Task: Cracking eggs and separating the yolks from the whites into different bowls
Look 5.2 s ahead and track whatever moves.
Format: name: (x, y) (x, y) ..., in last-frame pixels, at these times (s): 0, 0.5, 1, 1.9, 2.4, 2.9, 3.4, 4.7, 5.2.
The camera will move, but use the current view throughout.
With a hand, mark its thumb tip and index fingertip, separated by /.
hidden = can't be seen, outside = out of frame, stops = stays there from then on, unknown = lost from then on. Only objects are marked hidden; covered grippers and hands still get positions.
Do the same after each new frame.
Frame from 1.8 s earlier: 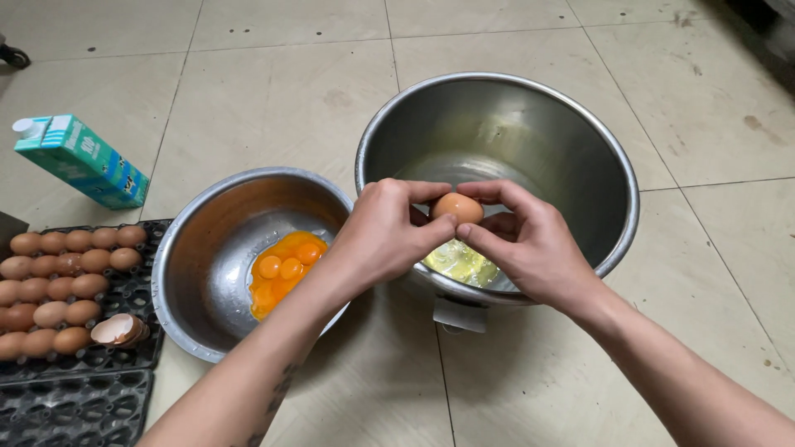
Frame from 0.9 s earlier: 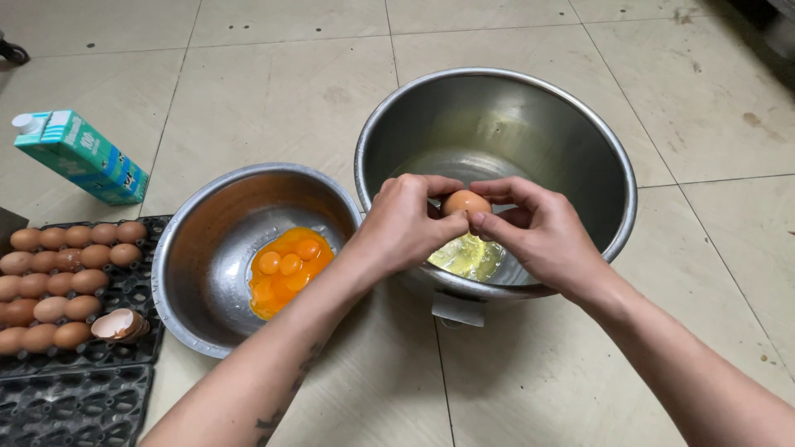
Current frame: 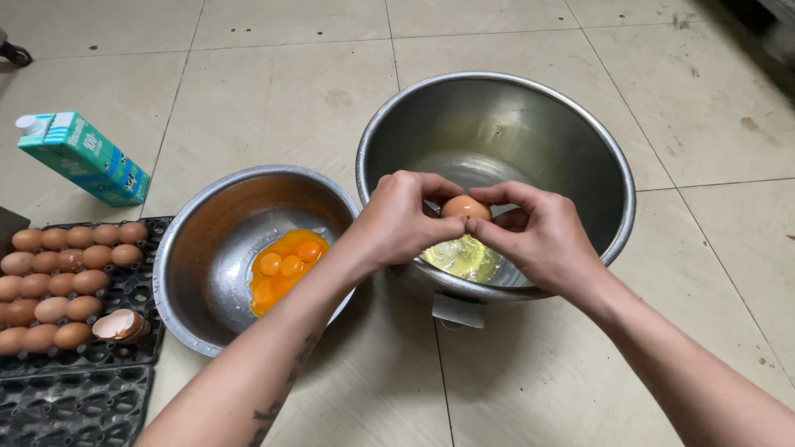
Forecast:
brown egg: (465, 210) (470, 198) (445, 184) (420, 172) (461, 200) (449, 193) (440, 188) (437, 187) (436, 179)
brown eggshell half: hidden hidden (484, 199) (484, 198) (490, 193) (475, 208) (480, 202) (489, 215) (491, 218)
left hand: (462, 227)/(458, 197) (463, 208)/(456, 183) (435, 181)/(435, 169) (429, 186)/(426, 163) (450, 197)/(462, 188) (454, 205)/(456, 172) (449, 207)/(451, 171) (427, 185)/(438, 164) (425, 180)/(428, 162)
right hand: (472, 229)/(476, 199) (477, 215)/(484, 180) (480, 208)/(483, 177) (497, 212)/(485, 179) (488, 208)/(477, 176) (481, 220)/(471, 183) (485, 208)/(480, 177) (481, 237)/(473, 173) (484, 240)/(478, 168)

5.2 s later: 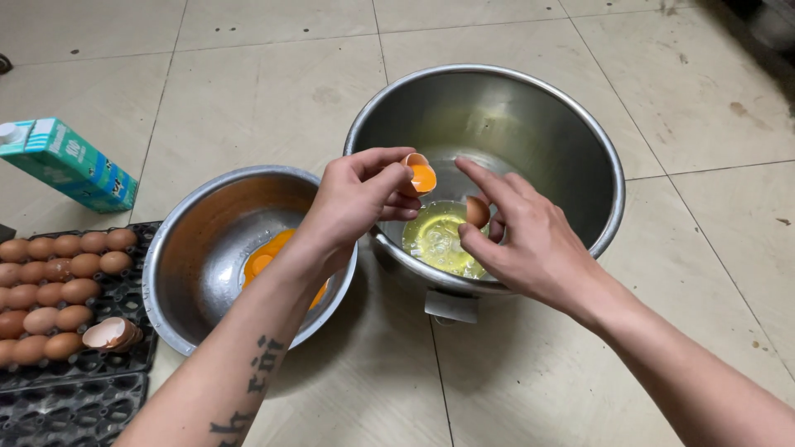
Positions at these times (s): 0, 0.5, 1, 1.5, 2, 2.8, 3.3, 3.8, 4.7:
brown egg: (419, 174) (426, 172) (392, 143) (242, 246) (239, 205) (122, 232) (101, 320) stops
brown eggshell half: (476, 211) (457, 221) (491, 184) (449, 190) (405, 203) hidden hidden hidden hidden
brown egg: (116, 262) (116, 262) (116, 262) (116, 262) (116, 262) (116, 262) (116, 262) (102, 248) (95, 242)
left hand: (407, 176)/(411, 156) (423, 175)/(416, 155) (375, 140)/(378, 128) (254, 246)/(252, 210) (244, 222)/(232, 194) (134, 247)/(102, 222) (84, 322)/(56, 287) (105, 245)/(103, 245) (114, 235)/(86, 225)
right hand: (470, 234)/(461, 161) (464, 223)/(449, 178) (489, 195)/(494, 153) (454, 203)/(450, 165) (416, 223)/(411, 173) (259, 259)/(266, 203) (206, 244)/(225, 218) (216, 225)/(230, 214) (231, 220)/(242, 212)

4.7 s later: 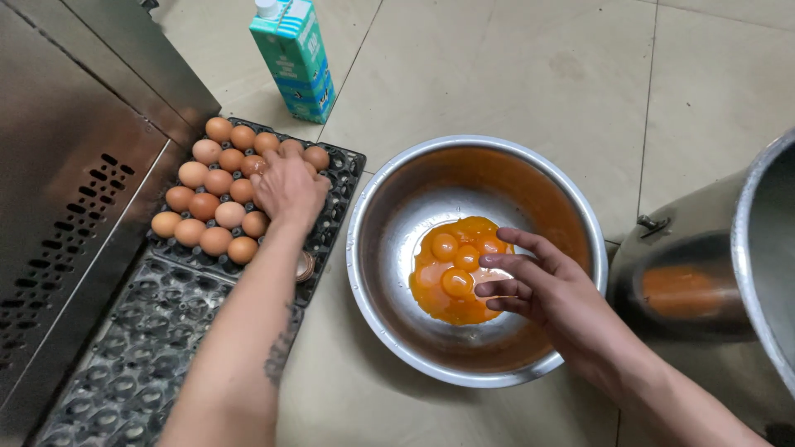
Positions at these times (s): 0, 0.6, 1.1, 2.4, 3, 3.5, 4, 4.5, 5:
brown egg: (296, 178) (445, 266) outside outside outside outside outside outside outside
left hand: (313, 177)/(293, 156) (429, 253)/(458, 227) outside outside outside outside outside outside outside
right hand: (506, 258)/(499, 237) (690, 301)/(642, 256) outside outside outside outside outside outside outside

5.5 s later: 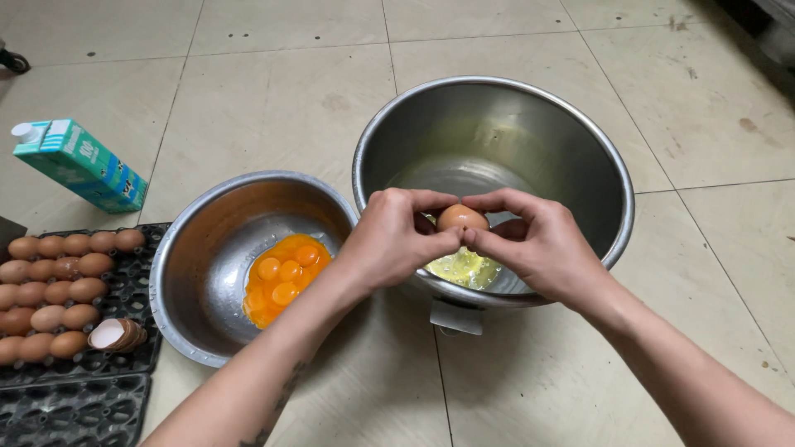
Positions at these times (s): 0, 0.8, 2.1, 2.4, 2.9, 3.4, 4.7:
brown egg: (462, 222) (438, 189) (439, 200) (455, 204) (442, 201) (438, 165) (433, 198)
brown eggshell half: hidden (496, 198) (480, 198) (491, 196) (468, 212) (479, 208) (499, 209)
left hand: (455, 238)/(453, 206) (424, 198)/(427, 172) (445, 228)/(460, 180) (451, 226)/(465, 181) (443, 226)/(460, 178) (432, 188)/(451, 169) (430, 220)/(445, 178)
right hand: (465, 242)/(468, 206) (492, 228)/(490, 173) (483, 221)/(477, 172) (480, 224)/(473, 172) (474, 234)/(461, 191) (484, 230)/(474, 185) (491, 230)/(483, 163)

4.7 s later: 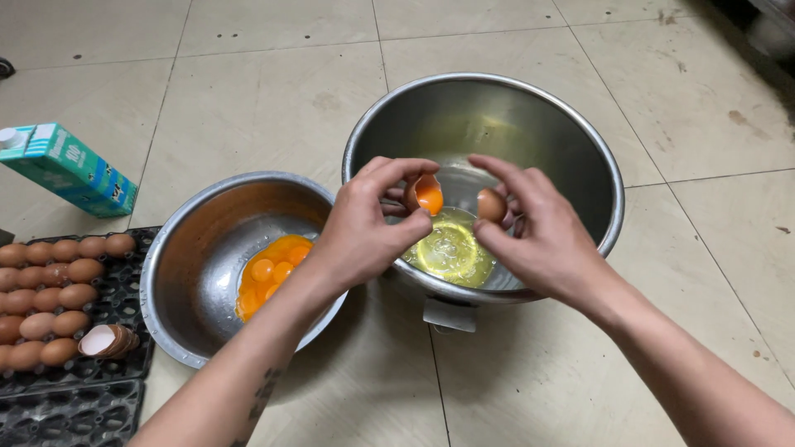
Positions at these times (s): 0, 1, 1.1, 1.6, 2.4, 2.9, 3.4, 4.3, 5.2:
brown egg: (424, 195) (409, 172) (407, 170) (276, 179) (278, 182) (456, 201) (466, 193) (471, 185) (68, 303)
brown eggshell half: (491, 205) (486, 211) (486, 210) (473, 206) (461, 214) hidden hidden hidden hidden
left hand: (421, 217)/(436, 174) (406, 195)/(413, 150) (406, 191)/(409, 146) (274, 181)/(275, 156) (288, 202)/(267, 156) (447, 232)/(453, 173) (428, 226)/(465, 180) (443, 218)/(460, 161) (76, 306)/(57, 295)
right hand: (483, 227)/(474, 159) (482, 236)/(484, 147) (480, 234)/(484, 147) (482, 225)/(467, 183) (476, 233)/(453, 192) (479, 228)/(452, 180) (485, 205)/(462, 161) (494, 191)/(474, 149) (363, 260)/(339, 245)

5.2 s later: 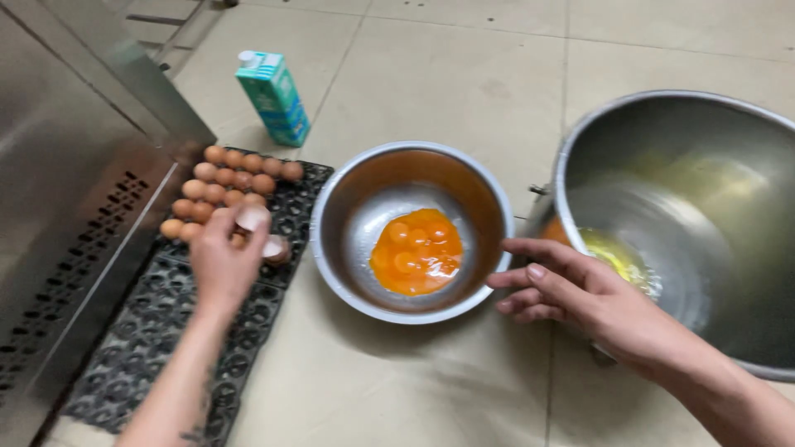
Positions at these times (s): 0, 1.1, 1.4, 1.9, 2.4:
brown egg: (253, 219) (190, 389) (225, 247) (273, 227) (258, 220)
stack of empty eggshells: (277, 251) (277, 251) (277, 251) (276, 238) (264, 231)
left hand: (259, 223)/(248, 209) (200, 396)/(185, 376) (247, 257)/(217, 226) (286, 258)/(256, 228) (286, 245)/(261, 233)
right hand: (538, 271)/(505, 246) (338, 275)/(332, 262) (368, 251)/(373, 234) (379, 239)/(387, 225) (382, 245)/(390, 230)

